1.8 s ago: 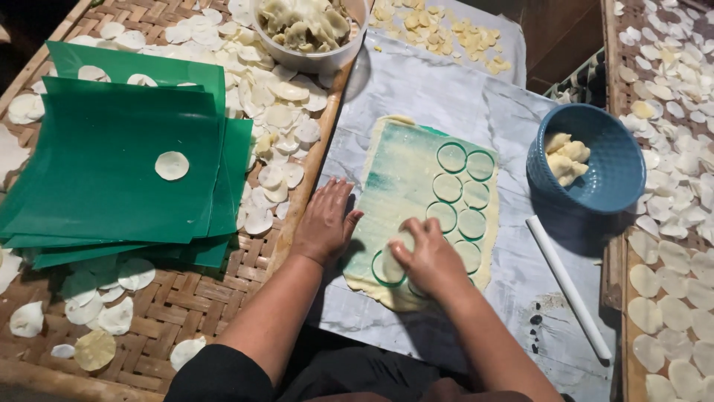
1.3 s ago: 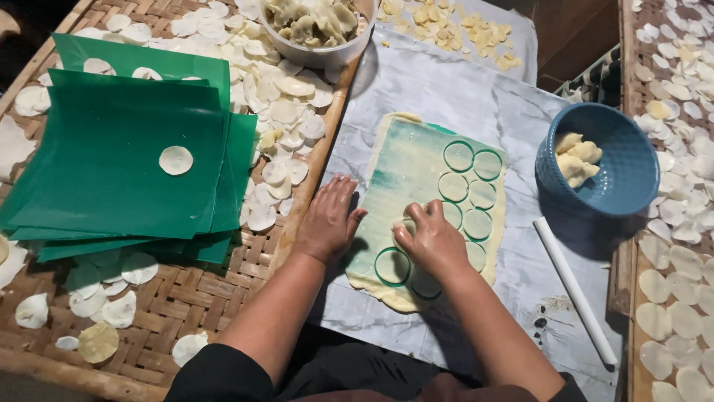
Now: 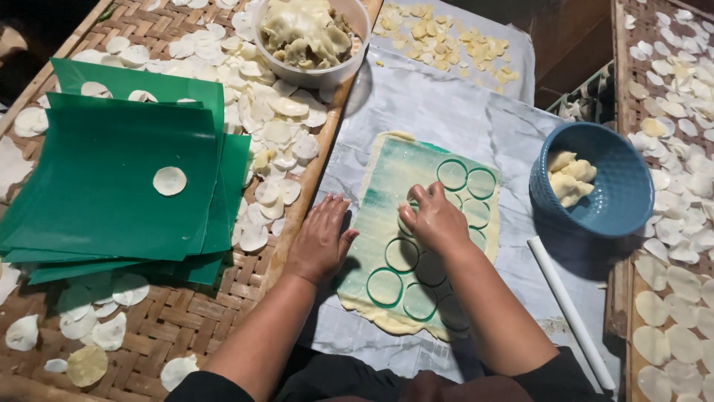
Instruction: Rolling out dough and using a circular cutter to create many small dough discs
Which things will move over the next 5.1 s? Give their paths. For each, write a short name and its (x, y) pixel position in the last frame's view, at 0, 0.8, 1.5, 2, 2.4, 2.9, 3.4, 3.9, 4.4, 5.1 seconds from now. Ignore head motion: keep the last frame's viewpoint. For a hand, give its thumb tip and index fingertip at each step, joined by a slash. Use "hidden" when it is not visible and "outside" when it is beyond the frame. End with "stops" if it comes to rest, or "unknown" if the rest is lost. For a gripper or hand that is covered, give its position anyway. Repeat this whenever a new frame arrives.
clear plastic cup cutter: (409, 214) (421, 186) (440, 155) (429, 161) (407, 163) (394, 159) (386, 186) (383, 187) (373, 223) (368, 243)
left hand: (360, 232)/(347, 199) (360, 231)/(348, 198) (364, 234)/(351, 201) (365, 234)/(352, 200) (364, 234)/(351, 200) (363, 232)/(350, 198) (361, 230)/(347, 197) (361, 230)/(346, 198) (360, 230)/(346, 195) (335, 219)/(336, 190)
right hand: (404, 208)/(413, 202) (415, 179)/(422, 175) (440, 135)/(447, 134) (424, 148)/(431, 147) (403, 143)/(409, 140) (390, 153)/(399, 151) (381, 181)/(388, 175) (381, 176)/(387, 171) (367, 213)/(377, 206) (361, 242)/(369, 230)

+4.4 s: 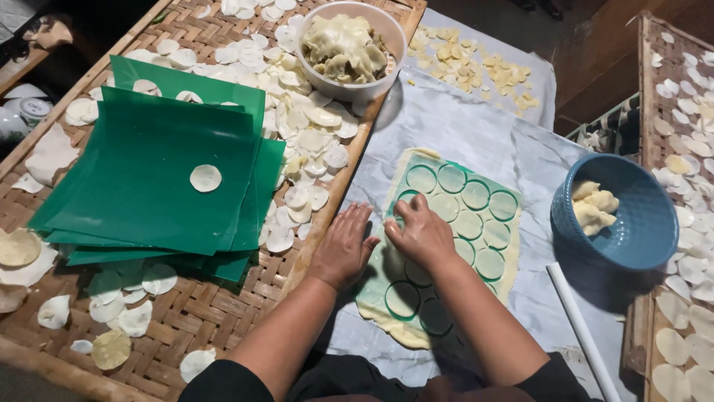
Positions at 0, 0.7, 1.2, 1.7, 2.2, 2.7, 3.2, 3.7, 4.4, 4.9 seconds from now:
clear plastic cup cutter: (395, 234) (390, 253) (378, 257) (505, 333) (538, 332) (570, 331) stops
excess dough trimmings: hidden hidden hidden hidden hidden hidden (430, 153) (396, 146) (384, 176) (381, 195)
left hand: (382, 240)/(370, 205) (358, 227)/(361, 200) (352, 228)/(360, 200) (351, 231)/(357, 199) (354, 228)/(347, 200) (340, 280)/(326, 246) (351, 283)/(331, 247) (361, 283)/(339, 245) (360, 281)/(338, 245) (353, 285)/(333, 249)
right hand: (389, 224)/(398, 218) (384, 252)/(391, 240) (371, 251)/(381, 243) (525, 325)/(520, 313) (531, 304)/(554, 290) (530, 267)/(541, 274) (440, 153)/(439, 143) (404, 138)/(404, 135) (391, 178)/(392, 180) (379, 199)/(371, 156)

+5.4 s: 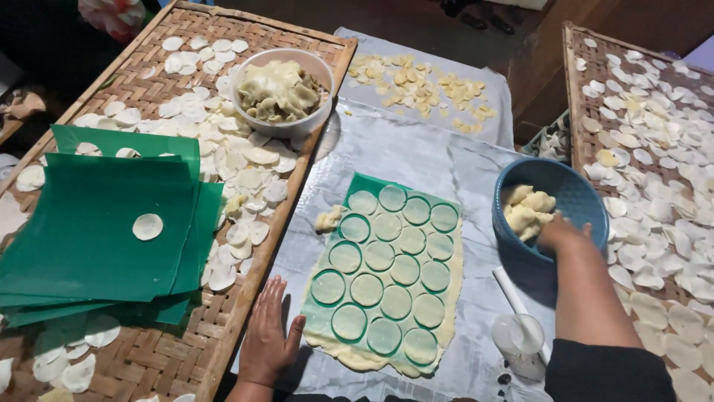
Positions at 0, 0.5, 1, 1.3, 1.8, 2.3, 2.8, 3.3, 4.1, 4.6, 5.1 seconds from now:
excess dough trimmings: (328, 220) (328, 220) (328, 220) (322, 223) (325, 226) (312, 219) (317, 231) (308, 260) (306, 265) (303, 310) (312, 350)
left hand: (302, 316)/(282, 282) (304, 316)/(284, 283) (304, 315)/(284, 281) (306, 315)/(286, 281) (304, 314)/(284, 281) (303, 314)/(285, 281) (302, 315)/(284, 283) (297, 314)/(282, 283) (295, 315)/(280, 285) (291, 316)/(279, 287) (287, 313)/(276, 285)
right hand: (544, 238)/(557, 215) (545, 227)/(551, 231) (348, 222)/(363, 218) (327, 219)/(331, 211) (331, 228)/(332, 210) (323, 220)/(321, 207) (335, 233)/(336, 221) (321, 258)/(321, 245) (311, 265)/(312, 251) (312, 318)/(310, 298) (332, 367)/(331, 328)

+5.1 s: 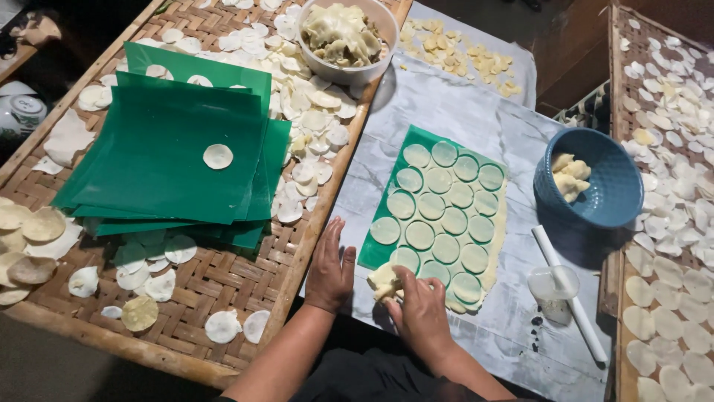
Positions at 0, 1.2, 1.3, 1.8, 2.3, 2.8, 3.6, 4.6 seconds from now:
clear plastic cup cutter: (552, 290) (552, 290) (552, 290) (552, 290) (552, 290) (552, 290) (552, 290) (585, 287)
white rolling pin: (569, 294) (569, 294) (569, 294) (569, 294) (569, 294) (569, 294) (569, 294) (597, 298)
excess dough trimmings: (384, 281) (413, 298) (420, 303) (503, 318) (503, 316) (515, 319) (516, 329) (514, 325)
left hand: (352, 249)/(342, 222) (365, 262)/(354, 230) (364, 264)/(355, 231) (360, 265)/(354, 233) (359, 263)/(355, 232) (358, 259)/(355, 230) (358, 260)/(354, 231) (349, 256)/(349, 232)
right hand: (389, 302)/(395, 267) (414, 311)/(420, 292) (422, 320)/(428, 308) (527, 352)/(554, 338) (519, 346)/(514, 323) (457, 320)/(473, 310) (529, 343)/(534, 330) (573, 315)/(574, 296)

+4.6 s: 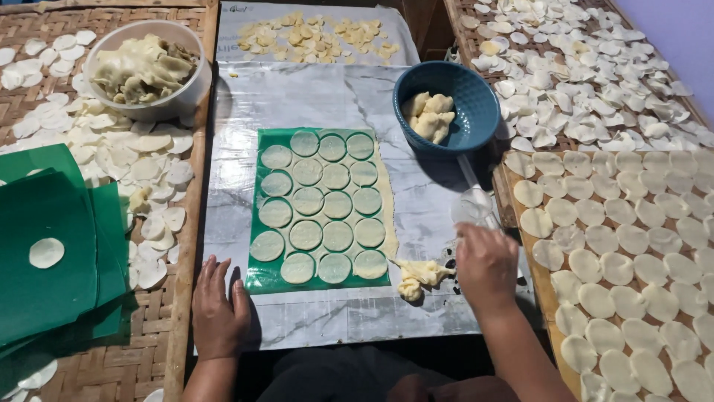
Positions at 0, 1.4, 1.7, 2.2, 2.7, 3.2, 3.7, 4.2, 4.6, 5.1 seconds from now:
excess dough trimmings: (421, 277) (400, 216) (388, 209) (396, 206) (398, 202) (402, 209) (383, 186) (392, 191) (384, 186) (382, 157)
right hand: (467, 244)/(460, 226) (414, 214)/(422, 184) (382, 222)/(380, 217) (393, 234)/(394, 218) (399, 175)/(395, 170) (410, 216)/(405, 179) (392, 192)/(389, 180) (427, 155)/(422, 126) (392, 197)/(384, 180) (386, 175)/(380, 164)

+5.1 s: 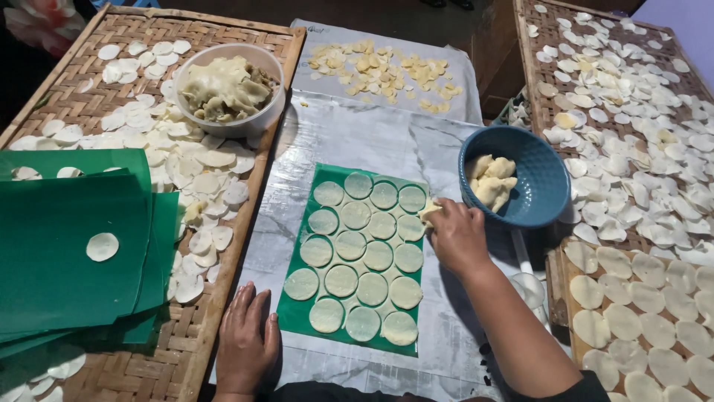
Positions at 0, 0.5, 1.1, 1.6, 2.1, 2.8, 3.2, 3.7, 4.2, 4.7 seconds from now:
excess dough trimmings: (430, 212) (436, 205) (434, 190) (427, 181) (386, 155) (415, 141) (463, 258) (453, 246) stops
right hand: (431, 232)/(427, 220) (453, 188)/(446, 181) (438, 182)/(435, 170) (431, 169)/(430, 149) (396, 154)/(397, 145) (417, 133)/(422, 127) (476, 270)/(471, 245) (421, 291)/(416, 281) (392, 276)/(399, 273) (399, 300)/(397, 281)

